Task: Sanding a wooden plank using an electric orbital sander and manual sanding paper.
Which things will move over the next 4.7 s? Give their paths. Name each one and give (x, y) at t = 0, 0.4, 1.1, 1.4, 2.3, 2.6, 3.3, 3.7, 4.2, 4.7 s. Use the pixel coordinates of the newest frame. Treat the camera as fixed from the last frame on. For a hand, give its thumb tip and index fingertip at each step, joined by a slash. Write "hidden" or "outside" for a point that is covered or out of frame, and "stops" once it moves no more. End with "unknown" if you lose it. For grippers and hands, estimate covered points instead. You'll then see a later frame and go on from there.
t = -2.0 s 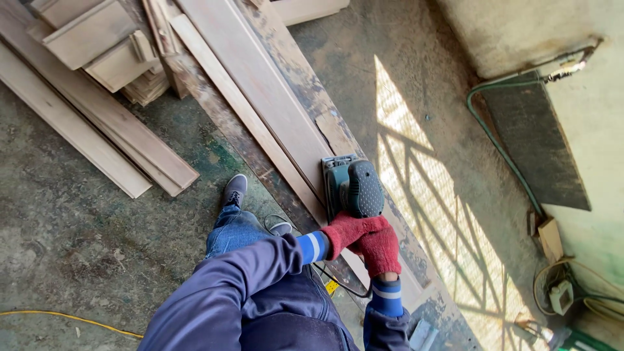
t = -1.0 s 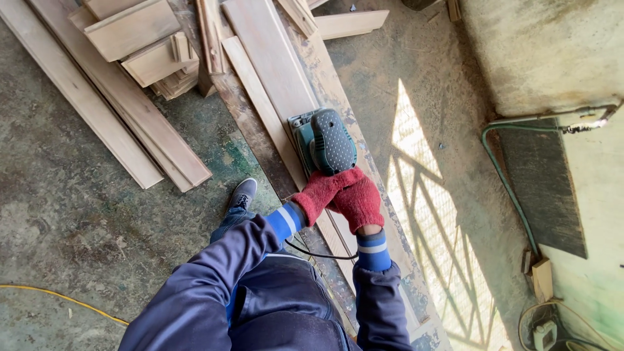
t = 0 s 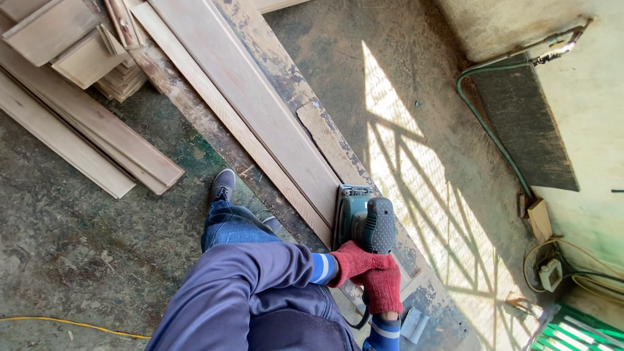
teal electric orbital sander: (367, 220) (334, 177) (258, 74) (293, 119) (406, 281) (409, 281) (352, 210) (373, 236) (419, 291) (419, 281)
left hand: (388, 263)/(379, 261) (365, 212)/(353, 213) (301, 97)/(288, 110) (337, 144)/(318, 154) (436, 325)/(424, 320) (441, 324)/(429, 322) (395, 233)/(375, 232) (416, 263)/(397, 266) (456, 335)/(438, 337) (454, 321)/(433, 321)
right hand: (356, 267)/(368, 252) (335, 231)/(342, 224) (278, 131)/(290, 141) (305, 159)/(312, 175) (408, 325)/(415, 318) (419, 318)/(420, 313) (369, 249)/(376, 235) (393, 274)/(396, 273) (426, 329)/(431, 329) (423, 326)/(433, 319)

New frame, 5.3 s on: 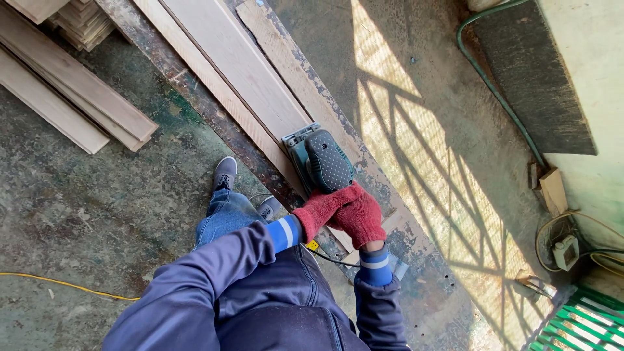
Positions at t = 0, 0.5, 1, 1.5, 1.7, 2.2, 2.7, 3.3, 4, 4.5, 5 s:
teal electric orbital sander: (321, 160) (349, 189) (396, 231) (370, 205) (346, 187) (287, 120) (280, 106) (350, 195) (393, 236) (356, 183) (299, 105)
left hand: (364, 192)/(338, 193) (384, 248)/(376, 237) (423, 276)/(407, 280) (403, 247)/(391, 254) (381, 225)/(373, 227) (328, 149)/(320, 157) (321, 134)/(311, 142) (386, 230)/(366, 236) (422, 280)/(410, 280) (392, 226)/(386, 228) (341, 145)/(332, 159)
right hand: (331, 202)/(341, 192) (354, 231)/(358, 242) (393, 276)/(399, 269) (375, 251)/(381, 252) (362, 234)/(366, 232) (309, 166)/(318, 170) (298, 155)/(311, 157) (359, 231)/(366, 230) (392, 280)/(400, 273) (362, 223)/(373, 222) (299, 155)/(310, 164)

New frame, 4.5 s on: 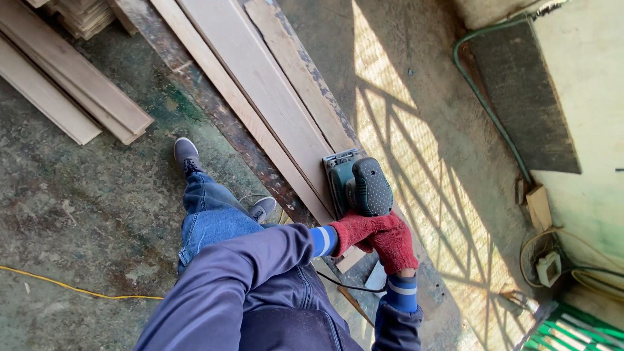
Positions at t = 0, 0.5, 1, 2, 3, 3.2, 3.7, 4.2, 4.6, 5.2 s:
teal electric orbital sander: (360, 183) (309, 101) (262, 23) outside outside outside (313, 112) (362, 198) (383, 221) (347, 176)
left hand: (395, 228)/(387, 230) (349, 143)/(338, 158) (302, 43)/(300, 74) outside outside outside/(269, 23) (348, 146)/(332, 155) (389, 241)/(370, 238) (402, 268)/(380, 268) (365, 222)/(346, 221)
right hand: (364, 223)/(375, 224) (307, 150)/(317, 160) (269, 62)/(286, 69) outside outside (247, 22)/(272, 30) (318, 154)/(334, 148) (349, 239)/(375, 232) (369, 258)/(379, 260) (331, 212)/(347, 216)

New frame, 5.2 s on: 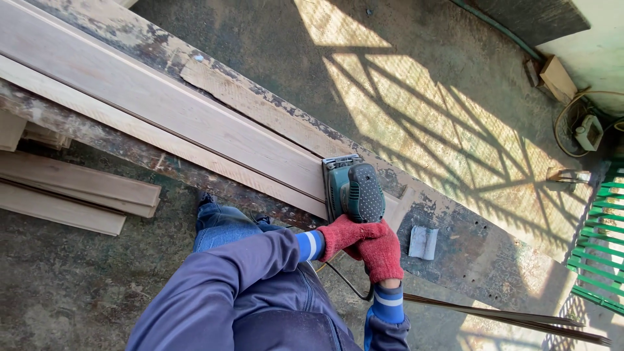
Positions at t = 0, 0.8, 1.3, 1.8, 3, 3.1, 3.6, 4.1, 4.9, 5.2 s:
teal electric orbital sander: (354, 190) (229, 131) (287, 165) (371, 212) (321, 170) (308, 158) (333, 173) (402, 212) (477, 271) (474, 267)
left hand: (387, 233)/(371, 230) (261, 167)/(265, 171) (319, 204)/(315, 204) (415, 252)/(394, 241) (372, 191)/(359, 190) (359, 177)/(349, 176) (376, 186)/(366, 188) (444, 245)/(420, 240) (411, 246)/(406, 243) (311, 191)/(312, 193)
right hand: (354, 230)/(370, 223) (249, 171)/(256, 164) (306, 207)/(309, 203) (394, 249)/(390, 236) (350, 199)/(349, 183) (337, 188)/(339, 171) (362, 207)/(362, 188) (417, 248)/(420, 239) (470, 295)/(473, 302) (464, 286)/(470, 294)

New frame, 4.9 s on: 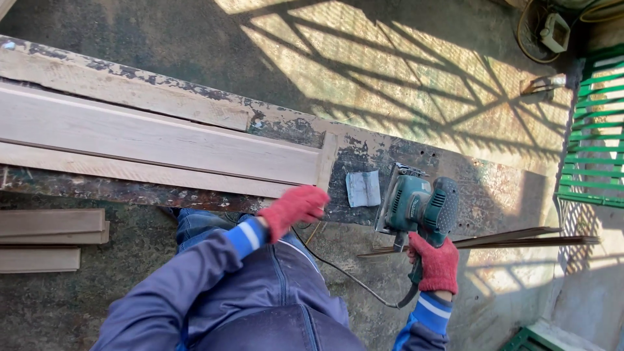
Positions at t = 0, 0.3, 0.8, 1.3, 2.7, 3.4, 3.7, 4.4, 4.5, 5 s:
light blue piece of sandpaper: (363, 188) (363, 188) (363, 188) (367, 178) (245, 130) (172, 140) (286, 166) (292, 166) (296, 165) (295, 152)
left hand: (324, 199)/(323, 197) (195, 169)/(200, 170) (236, 178)/(241, 179) (149, 169)/(152, 165) (19, 82)/outside (17, 83)/outside (15, 80)/outside stops
right hand: (414, 234)/(420, 241) (416, 226)/(426, 233) (365, 202)/(386, 188) (362, 185)/(367, 182) (213, 138)/(244, 124) (152, 158)/(181, 130) (255, 169)/(287, 162) (266, 168)/(295, 163) (265, 164)/(296, 161) (267, 156)/(293, 145)

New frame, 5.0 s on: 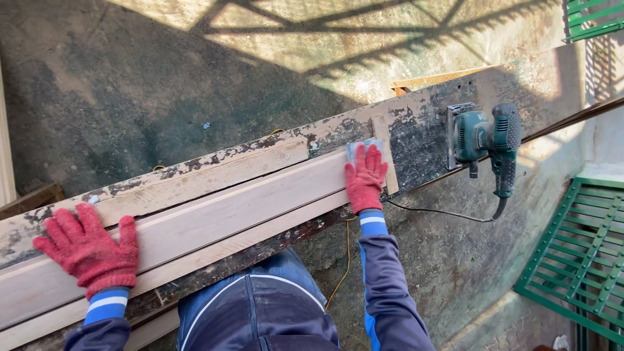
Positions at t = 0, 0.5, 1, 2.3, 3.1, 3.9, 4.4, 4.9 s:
light blue piece of sandpaper: (365, 153) (357, 158) (351, 185) (302, 180) (326, 169) (157, 235) (88, 276) outside
left hand: (128, 218)/(76, 204) (127, 219)/(75, 204) (126, 218)/(73, 204) (125, 221)/(75, 208) (129, 219)/(78, 205) outside outside outside
right hand: (339, 166)/(354, 145) (336, 174)/(351, 152) (326, 204)/(340, 180) (294, 201)/(300, 174) (305, 190)/(315, 165) (148, 269)/(144, 233) (91, 323)/(77, 285) outside

